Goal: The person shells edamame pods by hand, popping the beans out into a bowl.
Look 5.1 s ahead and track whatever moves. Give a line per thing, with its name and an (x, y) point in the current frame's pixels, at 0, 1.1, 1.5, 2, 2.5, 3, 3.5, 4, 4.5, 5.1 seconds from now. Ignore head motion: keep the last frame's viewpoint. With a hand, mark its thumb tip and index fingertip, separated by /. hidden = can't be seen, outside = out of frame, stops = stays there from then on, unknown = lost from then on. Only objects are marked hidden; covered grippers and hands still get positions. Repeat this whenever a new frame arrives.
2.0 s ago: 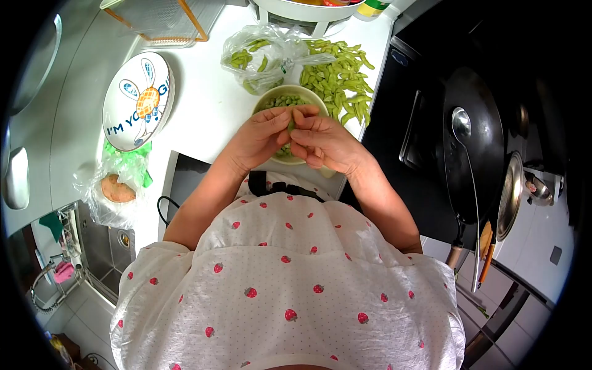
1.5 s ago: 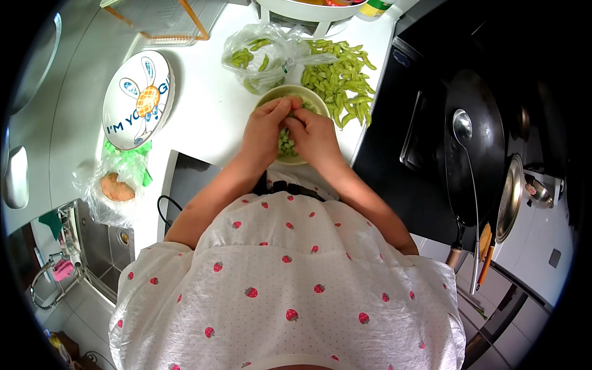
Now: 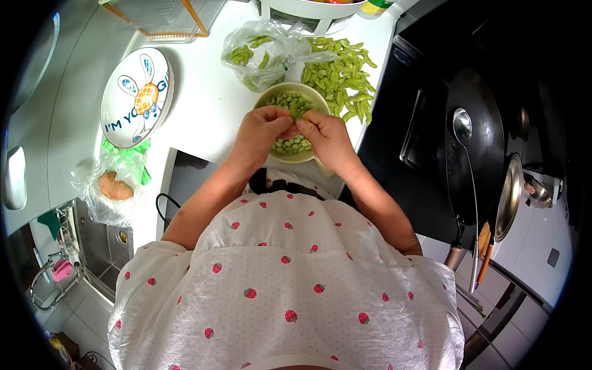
green edamame pod: (295, 111) (292, 112) (292, 111) (293, 108) (295, 96) (294, 104) (293, 100) (293, 104) (291, 106) (302, 96)
left hand: (289, 117)/(292, 118) (286, 117)/(288, 118) (289, 107)/(292, 106) (287, 111)/(292, 108) (292, 105)/(291, 97) (288, 101)/(289, 100) (286, 96)/(293, 97) (286, 97)/(295, 100) (281, 93)/(297, 97) (291, 100)/(295, 101)
right hand: (299, 125)/(302, 128) (300, 116)/(297, 128) (298, 114)/(298, 113) (298, 117)/(302, 109) (303, 105)/(299, 102) (299, 111)/(292, 111) (290, 114)/(289, 123) (300, 107)/(292, 117) (298, 108)/(289, 114) (294, 114)/(293, 117)

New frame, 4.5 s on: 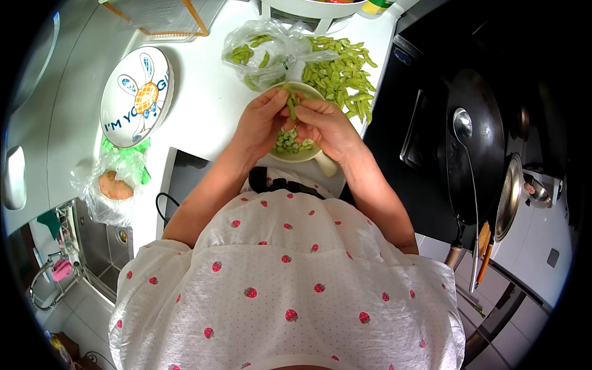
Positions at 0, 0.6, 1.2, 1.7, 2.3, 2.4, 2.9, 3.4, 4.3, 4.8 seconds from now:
green edamame pod: (291, 105) (302, 96) (300, 91) (284, 100) hidden hidden hidden hidden hidden hidden
green edamame pod: hidden hidden hidden hidden hidden hidden (254, 58) (295, 106) stops
left hand: (282, 92)/(298, 96) (292, 99)/(296, 100) (289, 97)/(295, 95) (285, 108)/(293, 101) (266, 91)/(280, 102) (258, 87)/(272, 95) (235, 76)/(242, 71) (288, 104)/(293, 104) (286, 108)/(291, 111) (284, 108)/(286, 109)
right hand: (299, 108)/(290, 113) (295, 114)/(293, 116) (301, 104)/(296, 107) (300, 115)/(299, 110) (288, 64)/(282, 57) (268, 59)/(264, 56) (259, 62)/(259, 61) (300, 109)/(297, 113) (295, 117)/(295, 119) (300, 111)/(291, 116)

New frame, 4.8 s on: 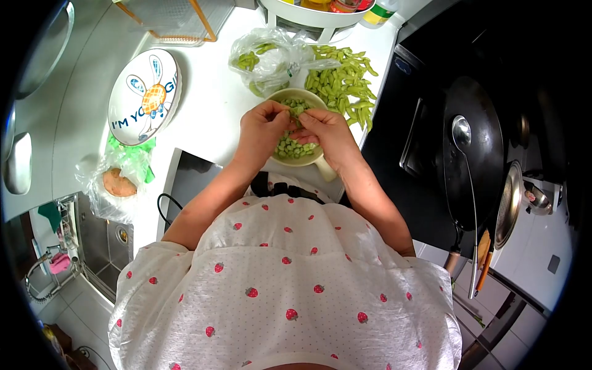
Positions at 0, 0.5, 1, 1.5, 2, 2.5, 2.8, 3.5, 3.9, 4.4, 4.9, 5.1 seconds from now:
green edamame pod: (296, 114) (301, 118) (302, 117) (302, 114) (300, 113) (304, 114) (304, 113) (306, 121) hidden hidden hidden hidden
left hand: (286, 113)/(289, 114) (295, 124)/(300, 111) (293, 118)/(293, 108) (290, 111)/(294, 109) (293, 111)/(295, 113) (296, 114)/(299, 115) (294, 114)/(297, 115) (289, 116)/(298, 117) (259, 106)/(271, 106) (242, 100)/(253, 98) (225, 75)/(236, 72) (245, 62)/(259, 62)
right hand: (301, 116)/(293, 120) (305, 123)/(300, 122) (306, 119)/(301, 122) (312, 114)/(309, 114) (305, 120)/(305, 119) (308, 120)/(304, 125) (311, 118)/(308, 124) (311, 126)/(316, 126) (348, 104)/(350, 91) (257, 66)/(257, 65) (254, 59)/(254, 60) (258, 67)/(252, 70)

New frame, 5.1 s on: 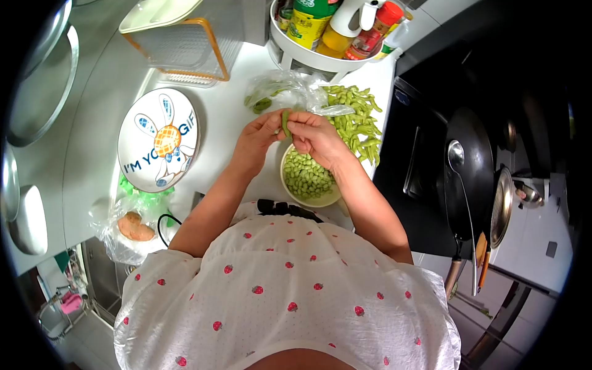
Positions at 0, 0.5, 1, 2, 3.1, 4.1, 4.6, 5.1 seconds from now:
green edamame pod: (285, 122) (297, 134) (306, 135) (321, 149) (319, 153) (323, 151) (330, 153) (327, 153)
left hand: (276, 116)/(287, 114) (293, 126)/(305, 129) (302, 126)/(320, 137) (314, 142)/(332, 145) (313, 143)/(321, 146) (315, 148)/(326, 148) (320, 154)/(321, 146) (313, 148)/(320, 149)
right hand: (291, 122)/(285, 124) (303, 136)/(291, 145) (312, 140)/(302, 147) (321, 155)/(314, 153) (323, 157)/(318, 159) (327, 154)/(323, 155) (328, 157)/(326, 162) (330, 158)/(326, 160)

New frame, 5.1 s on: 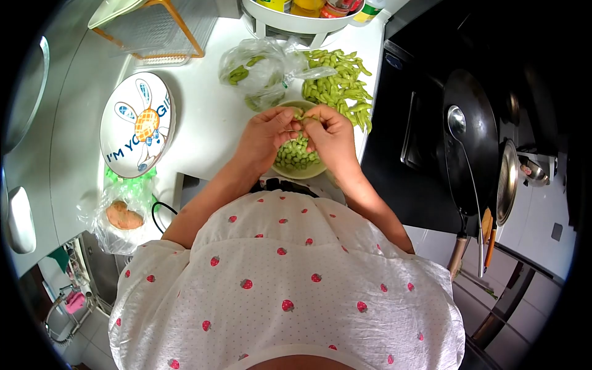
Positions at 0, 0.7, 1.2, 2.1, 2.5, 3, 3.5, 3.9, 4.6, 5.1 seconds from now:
green edamame pod: (304, 117) (306, 123) (309, 121) (309, 121) (314, 125) (315, 128) (308, 116) (305, 111) (303, 108) (301, 108)
left hand: (287, 111)/(296, 112) (296, 115)/(298, 118) (294, 114)/(297, 119) (292, 114)/(299, 113) (296, 120)/(300, 113) (290, 135)/(297, 126) (297, 112)/(300, 106) (300, 115)/(307, 113) stops
right hand: (307, 122)/(304, 124) (302, 121)/(308, 124) (302, 123)/(302, 124) (304, 123)/(304, 122) (306, 126)/(306, 125) (309, 134)/(308, 126) (312, 127)/(299, 121) (318, 118)/(306, 131) (308, 128)/(301, 139) (304, 127)/(307, 128)

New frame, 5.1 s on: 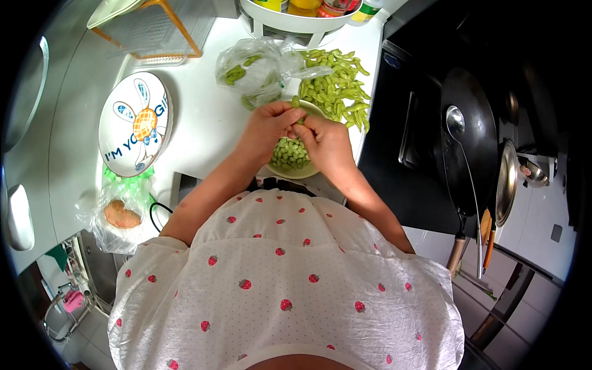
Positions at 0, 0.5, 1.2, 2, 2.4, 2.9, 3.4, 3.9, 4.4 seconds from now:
green edamame pod: (297, 107) (299, 112) (300, 113) (301, 117) (304, 121) (313, 124) (311, 120) stops
left hand: (298, 111)/(303, 116) (294, 114)/(300, 120) (294, 117)/(298, 121) (298, 117)/(297, 122) (299, 120)/(299, 115) (294, 128)/(297, 123) (304, 127)/(305, 124) stops
right hand: (299, 126)/(302, 127) (304, 128)/(314, 131) (303, 128)/(308, 131) (305, 125)/(302, 132) (306, 130)/(303, 133) (319, 131)/(317, 128) (305, 135)/(310, 135) (305, 131)/(312, 132) (305, 133)/(307, 138)

